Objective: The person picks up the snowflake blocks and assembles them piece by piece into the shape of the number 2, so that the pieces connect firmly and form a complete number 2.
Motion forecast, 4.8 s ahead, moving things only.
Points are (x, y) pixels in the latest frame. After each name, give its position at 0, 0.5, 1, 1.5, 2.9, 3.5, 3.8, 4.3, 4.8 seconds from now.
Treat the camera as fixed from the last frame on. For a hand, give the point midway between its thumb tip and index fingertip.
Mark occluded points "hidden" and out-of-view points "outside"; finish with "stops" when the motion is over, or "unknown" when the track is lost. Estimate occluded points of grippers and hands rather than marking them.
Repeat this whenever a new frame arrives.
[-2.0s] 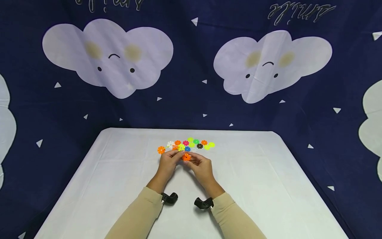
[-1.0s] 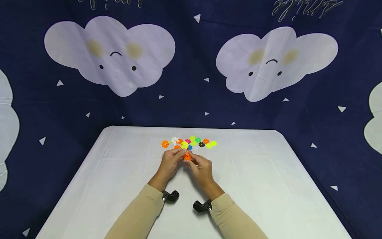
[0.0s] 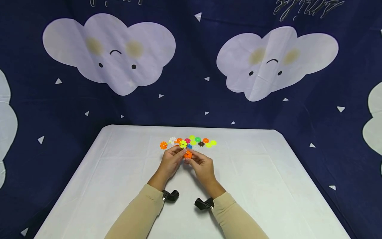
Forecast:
multicolored snowflake block chain: (177, 142) (176, 143) (174, 143) (167, 142) (167, 145) (168, 145) (168, 146) (169, 146) (171, 146)
orange snowflake block: (189, 154) (191, 153) (189, 153) (182, 147) (181, 148) (182, 149) (183, 149) stops
left hand: (186, 150) (185, 149) (184, 150) (178, 149) (180, 144) (180, 146) (181, 145) stops
right hand: (188, 155) (192, 153) (191, 153) (196, 154) (191, 155) (188, 156) (188, 155) (188, 157) (187, 159)

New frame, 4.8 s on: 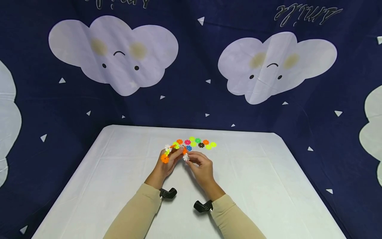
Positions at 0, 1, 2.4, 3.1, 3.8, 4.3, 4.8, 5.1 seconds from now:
neon yellow snowflake block: (209, 147) (209, 147) (209, 147) (209, 147) (210, 146) (208, 146) (192, 159) (189, 160)
right hand: (188, 159) (186, 159) (203, 150) (208, 147) (210, 146) (208, 147) (194, 161) (191, 162)

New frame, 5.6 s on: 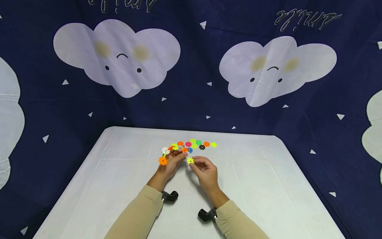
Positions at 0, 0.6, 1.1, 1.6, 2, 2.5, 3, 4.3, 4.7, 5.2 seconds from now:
orange snowflake block: (184, 150) (185, 150) (186, 151) (188, 151) (188, 152) (185, 149) (184, 149) (180, 145) stops
neon yellow snowflake block: (190, 161) (190, 161) (191, 160) (191, 160) (191, 162) (188, 159) (187, 159) (184, 155) stops
blue snowflake block: (190, 150) (190, 150) (190, 150) (190, 150) (190, 150) (190, 150) (190, 150) (189, 159) stops
right hand: (192, 164) (192, 164) (193, 163) (193, 163) (192, 164) (196, 156) (190, 150) (190, 160) stops

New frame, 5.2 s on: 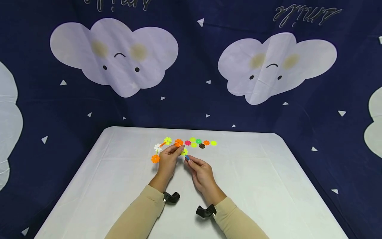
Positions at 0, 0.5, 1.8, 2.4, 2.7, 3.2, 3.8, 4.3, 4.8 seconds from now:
multicolored snowflake block chain: (167, 141) (168, 141) (173, 140) (176, 137) (177, 138) (172, 136) (172, 137) (169, 137) (165, 136)
orange snowflake block: (178, 143) (179, 142) (183, 144) (187, 142) (187, 142) (182, 140) (182, 141) (179, 140) (175, 137)
black snowflake block: (202, 146) (202, 146) (202, 146) (202, 146) (202, 146) (202, 146) (202, 146) (200, 145) (191, 157)
left hand: (183, 147) (184, 147) (186, 149) (188, 151) (188, 151) (186, 149) (188, 155) (187, 152) (184, 149)
right hand: (189, 159) (187, 160) (187, 161) (191, 159) (191, 159) (194, 159) (202, 147) (199, 146) (192, 160)

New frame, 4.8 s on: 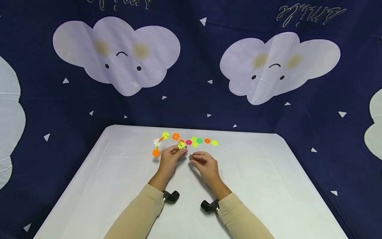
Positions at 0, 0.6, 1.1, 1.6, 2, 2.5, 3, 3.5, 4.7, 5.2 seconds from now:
multicolored snowflake block chain: (166, 135) (165, 140) (165, 141) (165, 142) (167, 141) (167, 140) (169, 140) (172, 137) (180, 133) (182, 133)
orange snowflake block: (176, 137) (175, 139) (174, 141) (174, 141) (177, 141) (178, 140) (179, 140) (182, 138) (189, 138) (190, 139)
neon yellow snowflake block: (181, 145) (182, 147) (181, 148) (181, 148) (183, 148) (185, 148) (186, 149) (187, 149) (190, 149) (191, 150)
left hand: (185, 148) (186, 150) (186, 151) (185, 151) (187, 152) (188, 153) (190, 153) (191, 153) (193, 154) (194, 156)
right hand: (193, 159) (191, 160) (189, 162) (190, 161) (191, 161) (192, 161) (192, 161) (191, 161) (217, 143) (214, 144)

